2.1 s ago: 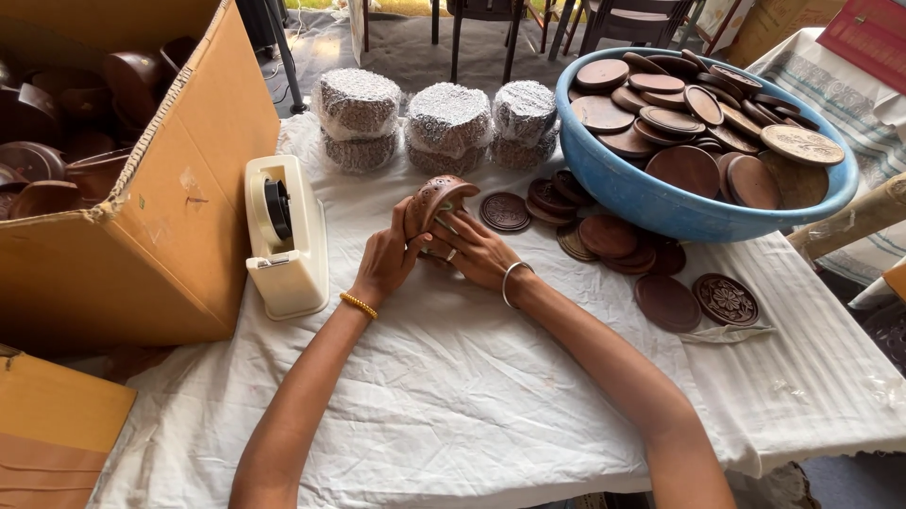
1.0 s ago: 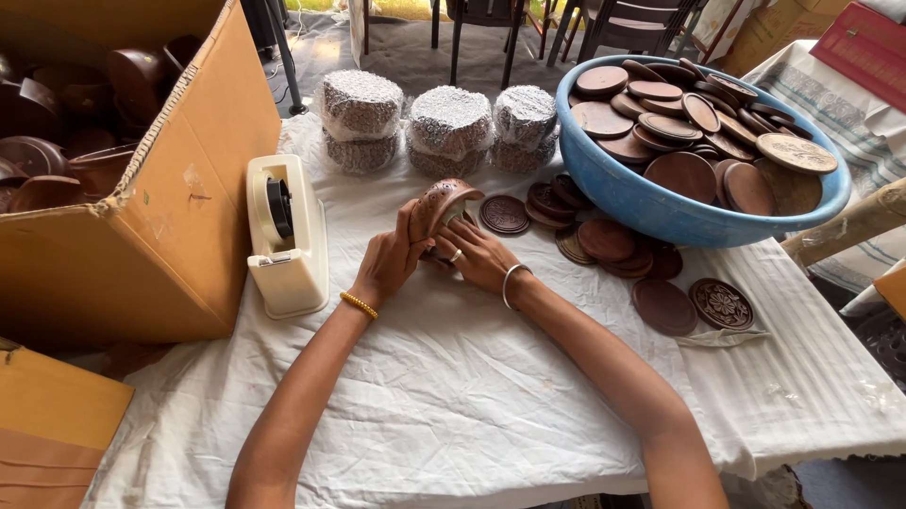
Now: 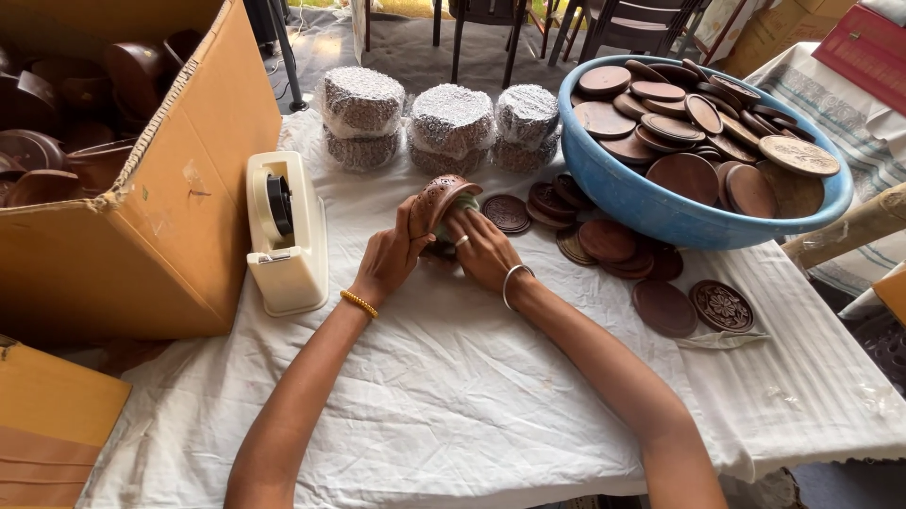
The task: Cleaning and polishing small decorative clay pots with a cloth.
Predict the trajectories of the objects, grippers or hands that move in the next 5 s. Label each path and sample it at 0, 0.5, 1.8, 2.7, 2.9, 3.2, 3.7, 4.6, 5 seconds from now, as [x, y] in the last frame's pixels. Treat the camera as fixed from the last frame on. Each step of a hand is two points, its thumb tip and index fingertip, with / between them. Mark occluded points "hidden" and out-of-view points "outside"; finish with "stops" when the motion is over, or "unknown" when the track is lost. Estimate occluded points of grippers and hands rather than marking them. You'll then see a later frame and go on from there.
light green cloth: [457, 215] [457, 215] [479, 221] [428, 245] [433, 245] [434, 249] [458, 213] [478, 193] [493, 198]
left hand: [432, 232]/[412, 193] [432, 232]/[413, 194] [415, 217]/[401, 188] stops
right hand: [461, 240]/[451, 217] [463, 241]/[452, 217] [481, 202]/[482, 187] [429, 276]/[430, 236] [444, 272]/[443, 244] [430, 277]/[438, 235] [468, 226]/[467, 210] [501, 194]/[493, 184] [507, 210]/[503, 194]

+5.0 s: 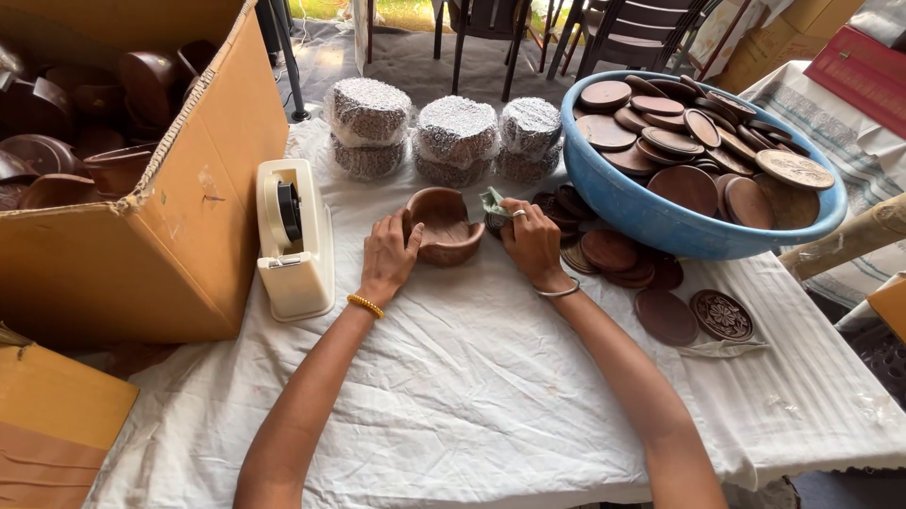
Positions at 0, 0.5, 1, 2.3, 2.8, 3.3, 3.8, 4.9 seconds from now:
light green cloth: [495, 206] [514, 198] [457, 236] [470, 212] [450, 245] [490, 198] [438, 242] [473, 208]
left hand: [422, 225]/[402, 209] [456, 277]/[443, 243] [449, 264]/[436, 235] [451, 265]/[432, 237] [435, 257]/[430, 237] [439, 260]/[428, 231] [437, 255]/[438, 238] [438, 251]/[431, 234]
right hand: [508, 219]/[505, 203] [518, 202]/[537, 183] [482, 238]/[459, 220] [497, 240]/[481, 198] [457, 267]/[444, 240] [503, 219]/[499, 190] [466, 250]/[442, 244] [479, 242]/[478, 202]

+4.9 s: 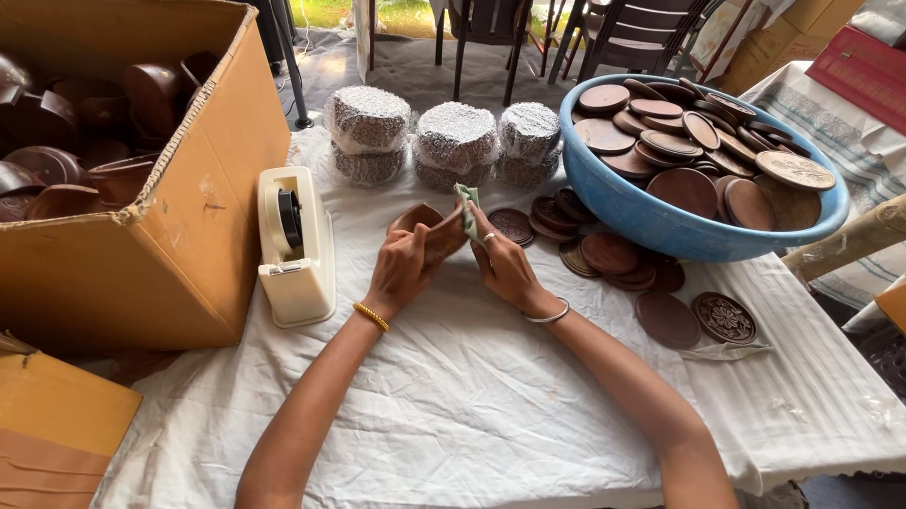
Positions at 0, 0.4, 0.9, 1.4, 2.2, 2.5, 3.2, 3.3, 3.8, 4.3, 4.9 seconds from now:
brown carved round pot: [432, 233] [433, 220] [428, 219] [440, 231] [445, 226] [451, 228] [452, 227] [455, 229] [452, 242] [447, 238] [449, 223]
light green cloth: [467, 209] [448, 225] [431, 240] [454, 220] [441, 243] [445, 242] [446, 254] [440, 261] [470, 219] [449, 230] [433, 258]
left hand: [434, 252]/[427, 235] [436, 242]/[421, 218] [449, 272]/[443, 242] [459, 279]/[453, 253] [457, 278]/[448, 267] [457, 277]/[446, 271] [454, 280]/[456, 264] [454, 284]/[456, 271] [460, 275]/[458, 253] [453, 278]/[445, 270] [454, 281]/[452, 258]
right hand: [474, 243]/[472, 203] [450, 266]/[453, 222] [445, 285]/[426, 259] [459, 260]/[446, 231] [467, 265]/[433, 267] [458, 257]/[442, 243] [453, 272]/[426, 277] [446, 274]/[421, 281] [480, 241]/[477, 213] [459, 250]/[452, 227] [444, 279]/[423, 273]

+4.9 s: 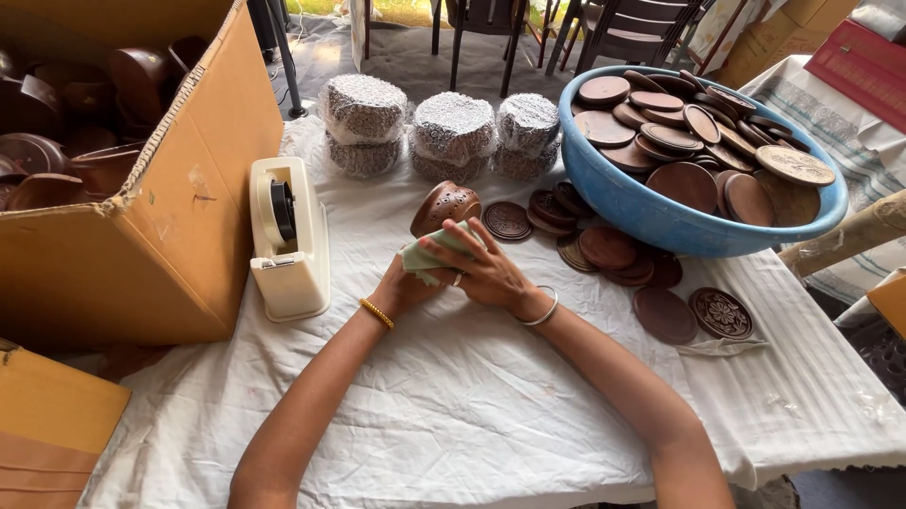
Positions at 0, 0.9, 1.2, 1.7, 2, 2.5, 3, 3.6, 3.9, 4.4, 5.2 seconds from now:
brown carved round pot: [446, 218] [427, 224] [425, 225] [429, 221] [428, 227] [434, 231] [444, 231] [432, 225] [439, 230] [431, 220] [425, 220]
light green cloth: [429, 253] [421, 245] [432, 230] [424, 249] [449, 219] [437, 210] [430, 228] [465, 212] [457, 207] [419, 249] [424, 241]
left hand: [451, 276]/[448, 253] [445, 282]/[434, 236] [444, 276]/[436, 240] [443, 274]/[438, 237] [453, 278]/[447, 246] [460, 278]/[432, 214] [454, 283]/[444, 267] [457, 276]/[451, 243] [456, 286]/[453, 264] [438, 271]/[435, 246] [446, 270]/[440, 240]
right hand: [441, 274]/[419, 268] [446, 265]/[426, 241] [449, 260]/[438, 223] [442, 288]/[425, 240] [445, 257]/[456, 204] [436, 250]/[428, 203] [432, 271]/[417, 231] [447, 248]/[474, 192] [446, 265]/[461, 203] [436, 278]/[417, 262] [443, 259]/[425, 240]

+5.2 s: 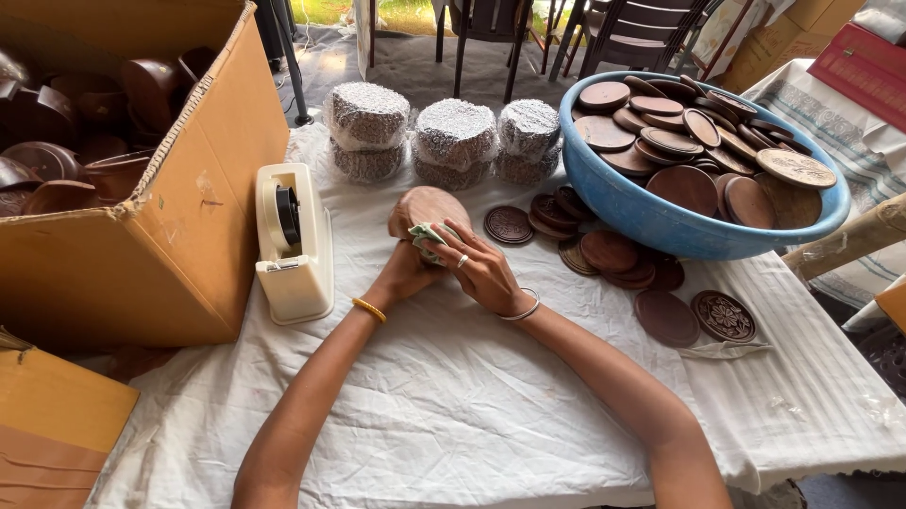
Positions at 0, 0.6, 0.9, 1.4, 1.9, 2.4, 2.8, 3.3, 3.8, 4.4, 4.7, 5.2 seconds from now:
brown carved round pot: [429, 221] [429, 220] [428, 224] [448, 234] [445, 229] [438, 216] [436, 217] [433, 216] stops
light green cloth: [428, 240] [422, 238] [457, 208] [475, 202] [447, 223] [429, 243] [433, 243] [431, 241] [441, 229] [459, 211] [445, 228] [445, 228]
left hand: [450, 270]/[444, 241] [446, 269]/[439, 249] [455, 268]/[446, 242] [459, 281]/[443, 271] [458, 278]/[446, 275] [453, 271]/[448, 241] [455, 267]/[449, 246] [452, 268]/[446, 243] [455, 273]/[451, 262] [459, 271]/[454, 257] stops
right hand: [447, 259]/[429, 239] [444, 259]/[424, 239] [459, 227]/[453, 205] [481, 226]/[475, 198] [462, 243]/[452, 214] [454, 252]/[427, 234] [456, 255]/[431, 235] [451, 256]/[429, 234] [464, 243]/[440, 219] [475, 231]/[460, 203] [464, 239]/[446, 227] [460, 241]/[449, 221]

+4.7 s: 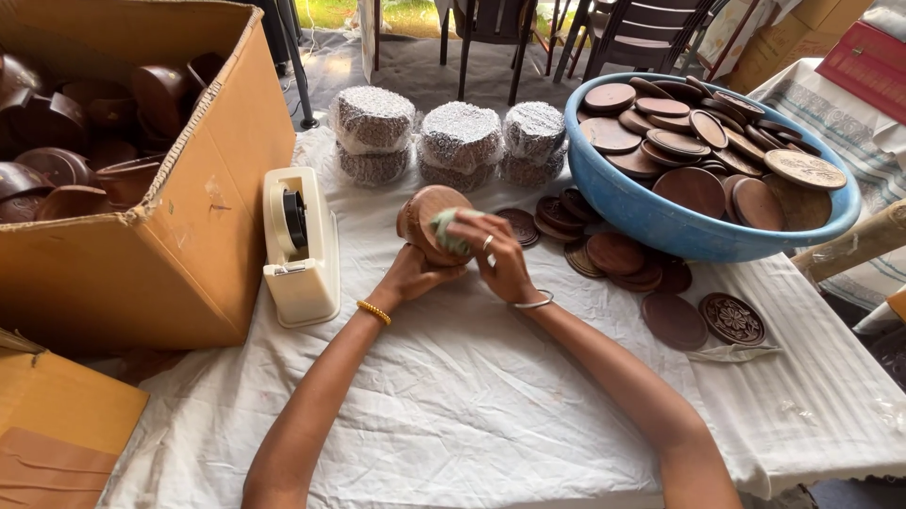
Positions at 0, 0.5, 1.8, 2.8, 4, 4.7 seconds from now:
brown carved round pot: [436, 225] [435, 224] [449, 241] [457, 247] [443, 227] [444, 226]
light green cloth: [450, 230] [450, 230] [458, 217] [443, 208] [487, 226] [485, 226]
left hand: [460, 273]/[458, 259] [459, 272]/[460, 258] [463, 285]/[455, 279] [463, 280]/[444, 283] [460, 242]/[423, 190] [454, 231]/[419, 189]
right hand: [470, 241]/[452, 229] [465, 243]/[455, 224] [469, 257]/[464, 215] [463, 219]/[449, 205] [460, 236]/[476, 203] [464, 231]/[478, 209]

